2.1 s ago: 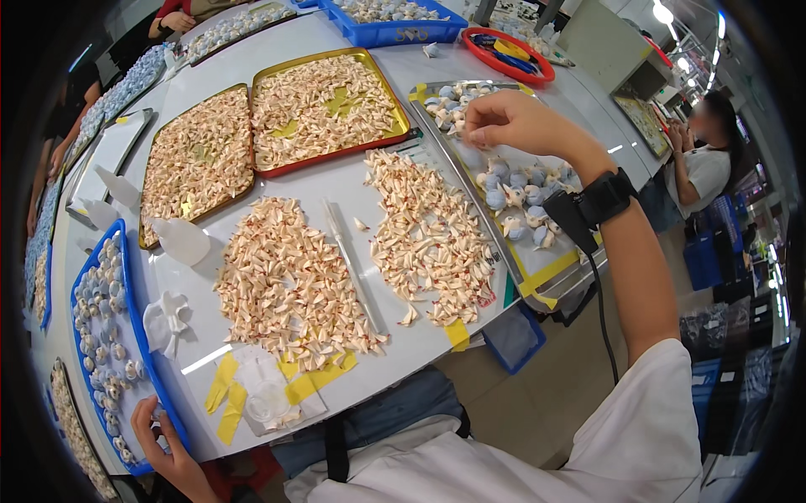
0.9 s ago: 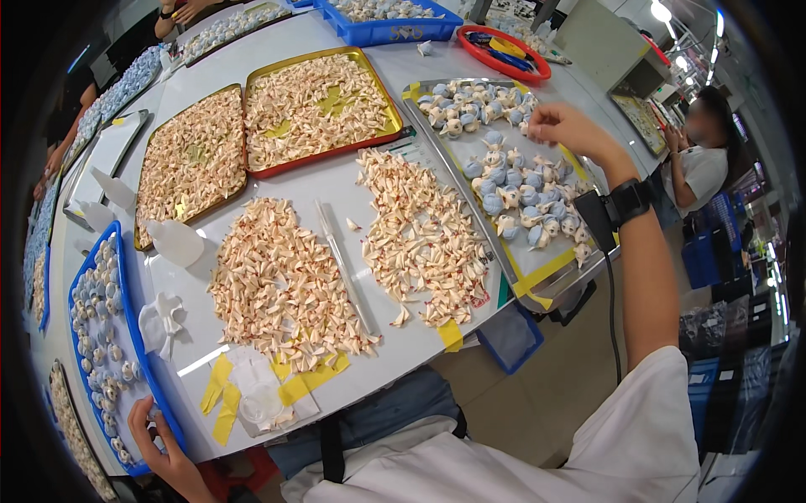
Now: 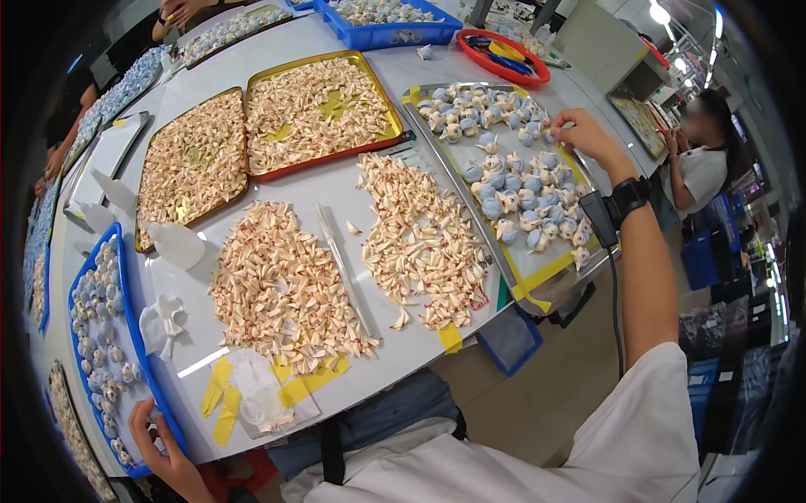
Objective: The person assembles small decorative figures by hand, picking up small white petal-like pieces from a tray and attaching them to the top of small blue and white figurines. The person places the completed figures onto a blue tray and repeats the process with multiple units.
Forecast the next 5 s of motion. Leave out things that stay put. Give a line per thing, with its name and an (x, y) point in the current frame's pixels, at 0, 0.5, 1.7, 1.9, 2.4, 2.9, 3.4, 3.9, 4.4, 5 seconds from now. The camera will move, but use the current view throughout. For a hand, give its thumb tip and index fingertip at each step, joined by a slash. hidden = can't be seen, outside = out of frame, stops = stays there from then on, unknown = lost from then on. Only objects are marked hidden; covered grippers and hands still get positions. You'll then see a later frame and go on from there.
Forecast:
blue-haired figurine head: hidden hidden (438, 123) (439, 122) (446, 138) stops
right hand: (553, 130)/(557, 135) (534, 126)/(534, 131) (471, 130)/(478, 129) (455, 119)/(459, 119) (481, 112)/(486, 112) (479, 118)/(481, 120) (504, 127)/(508, 131) (533, 107)/(535, 109) (537, 115)/(539, 117) (530, 99)/(531, 104)

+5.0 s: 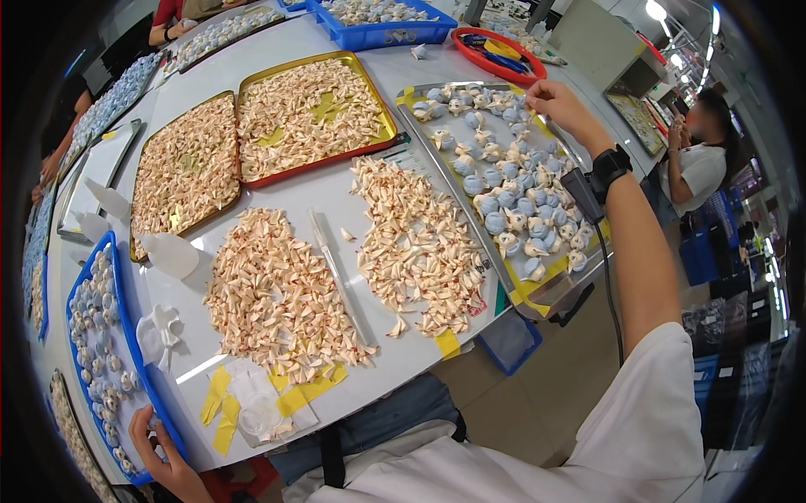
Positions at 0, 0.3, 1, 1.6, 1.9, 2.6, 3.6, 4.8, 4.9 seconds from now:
right hand: (528, 98)/(530, 103) (517, 115)/(519, 119) (511, 94)/(513, 99) (526, 102)/(525, 102) (496, 102)/(500, 107) (514, 99)/(515, 101) (505, 88)/(507, 93) (492, 98)/(494, 101) (494, 98)/(495, 100)

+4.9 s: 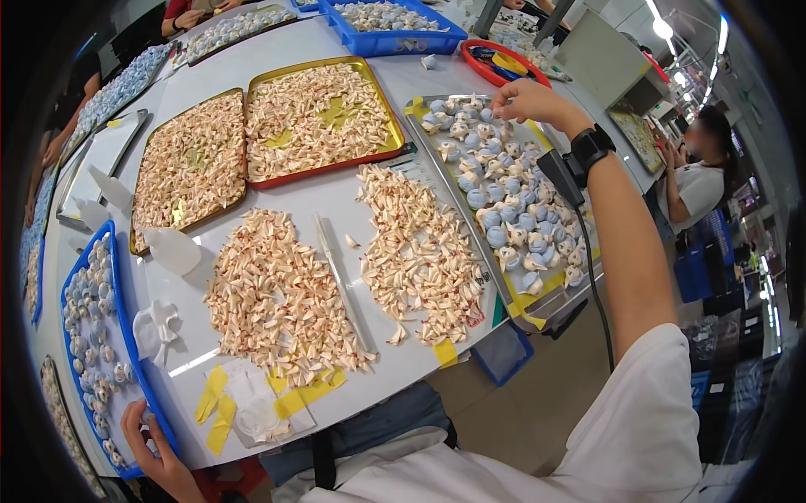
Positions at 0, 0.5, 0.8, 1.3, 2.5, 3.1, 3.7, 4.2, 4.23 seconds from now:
blue-haired figurine head: hidden hidden hidden hidden hidden hidden (137, 440) (235, 497) (244, 490)
small cream piece with red tip: hidden hidden hidden hidden hidden hidden (593, 287) (497, 391) (493, 403)
left hand: (146, 422)/(141, 406) (146, 422)/(141, 407) (147, 421)/(142, 407) (149, 423)/(144, 409) (148, 422)/(143, 408) (147, 420)/(142, 407) (143, 448)/(126, 427) outside/(226, 473) outside/(232, 475)
right hand: (500, 112)/(501, 115) (503, 112)/(506, 113) (477, 99)/(481, 102) (477, 110)/(481, 115) (476, 109)/(481, 116) (556, 117)/(558, 119) (597, 284)/(595, 276) (516, 392)/(508, 380) (509, 404)/(499, 391)

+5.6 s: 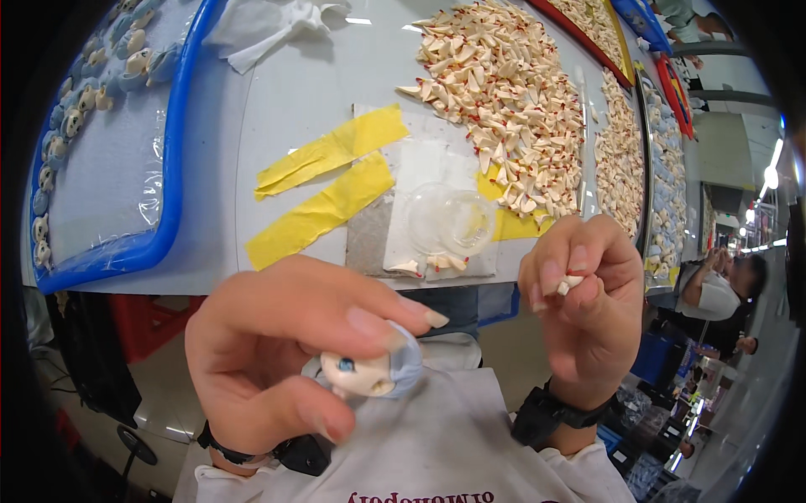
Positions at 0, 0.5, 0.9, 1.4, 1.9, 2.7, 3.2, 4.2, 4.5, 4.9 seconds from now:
blue-haired figurine head: (371, 366) (347, 344) (363, 318) (427, 344) (453, 356) (380, 328) (408, 356) (353, 330) (381, 335) (375, 332)
small cream piece with red tip: (568, 284) (488, 223) (484, 229) (498, 355) (447, 354) hidden hidden hidden hidden hidden
small cream piece with red tip: hidden hidden hidden hidden hidden hidden (594, 285) (651, 229) hidden hidden
left hand: (390, 456)/(351, 319) (391, 436)/(358, 292) (386, 379)/(346, 242) (472, 405)/(409, 268) (476, 418)/(431, 316) (420, 405)/(333, 271) (442, 431)/(401, 320) (399, 396)/(347, 299) (418, 390)/(378, 302) (419, 383)/(372, 304)
right hand: (586, 288)/(577, 262) (521, 231)/(524, 221) (518, 235)/(521, 224) (500, 362)/(531, 337) (496, 360)/(536, 340) (603, 174)/(604, 163) (603, 282)/(600, 263) (659, 228)/(650, 207) (625, 211)/(628, 188) (628, 202)/(627, 178)

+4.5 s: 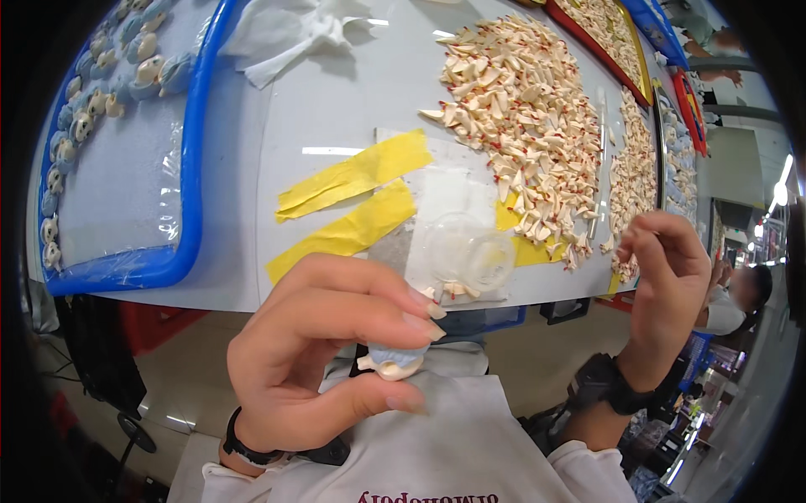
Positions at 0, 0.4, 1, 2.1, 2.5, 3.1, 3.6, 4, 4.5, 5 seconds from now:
blue-haired figurine head: (394, 358) (388, 355) (385, 351) (392, 355) (386, 358) (395, 347) (436, 377) (465, 405) (668, 276) hidden
small cream piece with red tip: hidden hidden hidden (641, 280) (623, 257) (491, 266) (461, 398) (492, 398) hidden hidden
left hand: (426, 409)/(393, 329) (427, 402)/(387, 330) (421, 398)/(378, 324) (415, 415)/(398, 313) (417, 432)/(390, 313) (419, 416)/(394, 309) (454, 435)/(434, 340) (476, 405)/(486, 372) (75, 222)/(56, 165) (130, 193)/(144, 118)
right hand: (635, 238)/(639, 214) (638, 223)/(639, 199) (695, 246)/(700, 232) (636, 284)/(650, 262) (626, 257)/(631, 233) (518, 249)/(516, 241) (469, 376)/(501, 378) (490, 402)/(536, 333) (680, 280)/(688, 259) (631, 235)/(636, 223)

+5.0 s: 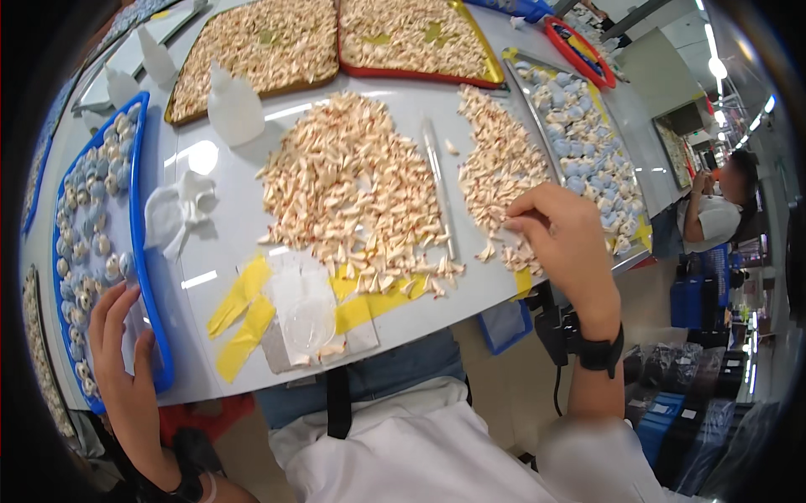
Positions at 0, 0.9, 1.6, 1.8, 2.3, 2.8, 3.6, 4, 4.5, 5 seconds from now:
blue-haired figurine head: (128, 265) (115, 354) (226, 404) (234, 400) (231, 393) (238, 403) (272, 413) (291, 415) (262, 398) (236, 381)
small cream piece with red tip: hidden hidden (548, 177) (547, 175) (540, 188) (335, 319) (319, 321) (339, 433) hidden hidden
left hand: (134, 336)/(125, 291) (140, 365)/(116, 343) (250, 423)/(220, 391) (252, 425)/(225, 392) (235, 423)/(230, 353) (264, 433)/(236, 382) (312, 436)/(264, 393) (319, 440)/(286, 392) (348, 426)/(308, 410) (279, 410)/(214, 355)
right hand: (525, 225)/(524, 212) (538, 216)/(538, 200) (557, 178)/(557, 172) (550, 177)/(551, 169) (544, 189)/(547, 175) (355, 312)/(348, 295) (348, 308)/(328, 301) (329, 454)/(356, 420) (341, 415)/(345, 418) (478, 243)/(471, 221)

